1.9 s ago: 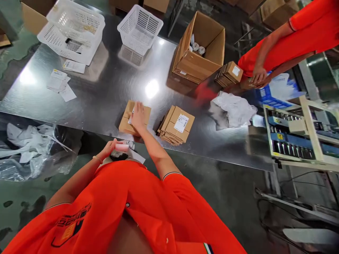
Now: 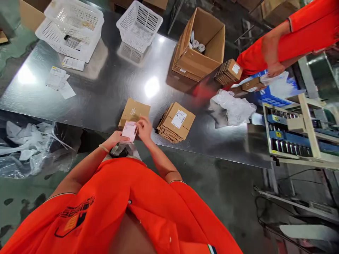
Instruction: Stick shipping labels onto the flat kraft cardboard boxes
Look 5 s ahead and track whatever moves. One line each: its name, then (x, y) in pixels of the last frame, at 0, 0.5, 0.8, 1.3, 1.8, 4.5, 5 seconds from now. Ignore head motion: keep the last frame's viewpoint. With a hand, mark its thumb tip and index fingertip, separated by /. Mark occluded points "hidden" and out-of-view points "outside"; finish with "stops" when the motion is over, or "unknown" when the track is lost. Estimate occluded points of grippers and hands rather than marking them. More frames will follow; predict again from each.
strip of shipping labels: (129, 132) (128, 134) (128, 136) (128, 138) (122, 140) (124, 141) (129, 133)
flat kraft box: (135, 114) (135, 114) (135, 116) (181, 119) (178, 121) hidden hidden
right hand: (136, 122)/(135, 124) (133, 112)/(137, 102) (143, 115)/(147, 111) (174, 124)/(178, 122) (122, 136)/(125, 134) (125, 135)/(128, 134) (135, 122)/(135, 124)

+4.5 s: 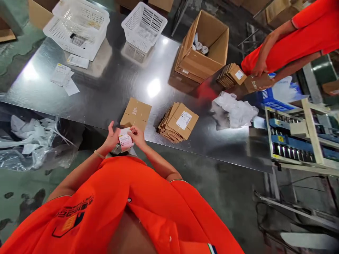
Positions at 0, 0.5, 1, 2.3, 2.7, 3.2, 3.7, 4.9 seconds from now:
strip of shipping labels: (126, 138) (131, 131) (122, 142) (124, 136) (126, 134) (131, 129) hidden (126, 138)
left hand: (122, 129)/(120, 125) (133, 136)/(132, 132) (123, 133)/(123, 140) (117, 126)/(117, 126) (131, 134)/(129, 129) (133, 138)/(132, 137) unknown
right hand: (126, 133)/(129, 132) (137, 121)/(137, 122) (136, 110)/(141, 103) (125, 136)/(128, 133) (129, 131)/(129, 131) (144, 111)/(143, 111) (131, 113)/(137, 106) (127, 133)/(131, 131)

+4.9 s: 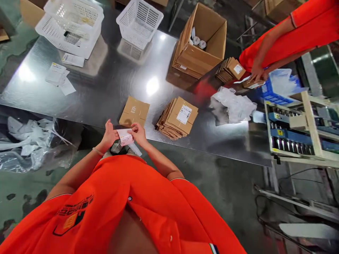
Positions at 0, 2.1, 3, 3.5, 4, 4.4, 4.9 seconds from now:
strip of shipping labels: (125, 137) (127, 136) (128, 131) (131, 126) (128, 130) (126, 133) (131, 126)
flat kraft box: (135, 113) (168, 108) (183, 115) (183, 115) (183, 115) (183, 115) hidden
flat kraft box: hidden (135, 113) (135, 113) (135, 113) (135, 113) (141, 111) (185, 113)
left hand: (117, 122)/(117, 124) (132, 132)/(131, 130) (133, 129)/(130, 124) (132, 138)/(131, 136) unknown
right hand: (126, 132)/(129, 130) (177, 115)/(176, 114) (128, 125)/(130, 126) (142, 107)/(141, 108) (133, 112)/(138, 106) (149, 116)/(151, 115) (138, 129)/(140, 128)

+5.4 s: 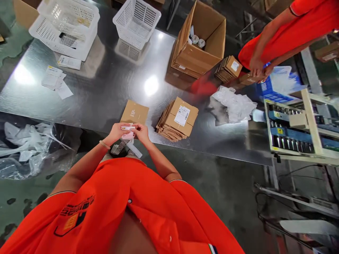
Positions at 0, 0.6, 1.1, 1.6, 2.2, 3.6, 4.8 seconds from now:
strip of shipping labels: (128, 133) (130, 129) (120, 137) (127, 137) (126, 129) hidden (131, 145)
flat kraft box: (135, 114) (135, 114) (135, 116) (169, 108) (187, 116) (187, 116) hidden
flat kraft box: hidden hidden hidden (135, 115) (135, 115) (135, 116) (187, 118)
left hand: (132, 132)/(130, 127) (132, 140)/(129, 140) (124, 133)/(124, 129) (131, 134)/(131, 131) (126, 121)/(124, 116) unknown
right hand: (129, 128)/(131, 128) (141, 110)/(140, 109) (140, 116)/(145, 111) (176, 116)/(178, 113) (129, 126)/(134, 126) (138, 115)/(143, 110) (131, 138)/(133, 137)

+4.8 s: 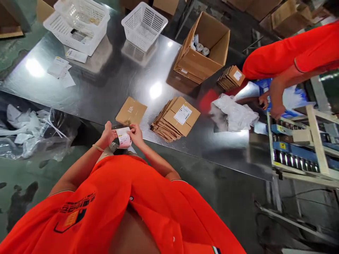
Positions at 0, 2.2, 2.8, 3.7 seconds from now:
strip of shipping labels: (124, 137) (121, 126) (106, 126) (110, 123)
flat kraft box: (131, 113) (186, 107) (181, 112) (181, 112)
left hand: (119, 121)/(119, 123) (122, 128)/(124, 121) (104, 112)/(106, 113) (105, 129)/(107, 129)
right hand: (124, 130)/(127, 130) (193, 114)/(200, 112) (109, 124)/(113, 121) (131, 112)/(131, 112)

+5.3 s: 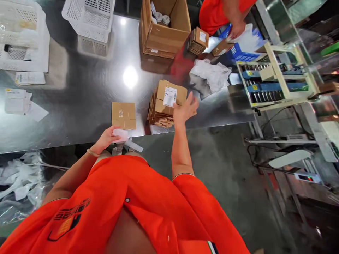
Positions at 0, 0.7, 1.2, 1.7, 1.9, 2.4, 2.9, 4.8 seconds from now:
strip of shipping labels: (120, 135) (123, 134) (126, 129) (119, 140) (117, 145) (111, 139) (117, 136) (107, 144)
flat kraft box: (123, 115) (123, 115) (123, 115) (123, 115) (123, 113) (115, 114) hidden (172, 99)
left hand: (122, 136)/(120, 129) (128, 134)/(123, 127) (130, 138)/(127, 137) unknown
right hand: (163, 106)/(168, 101) (124, 128)/(126, 127) (129, 115)/(130, 116) (122, 114)/(123, 105) (125, 116)/(125, 109) (124, 116)/(127, 111) unknown

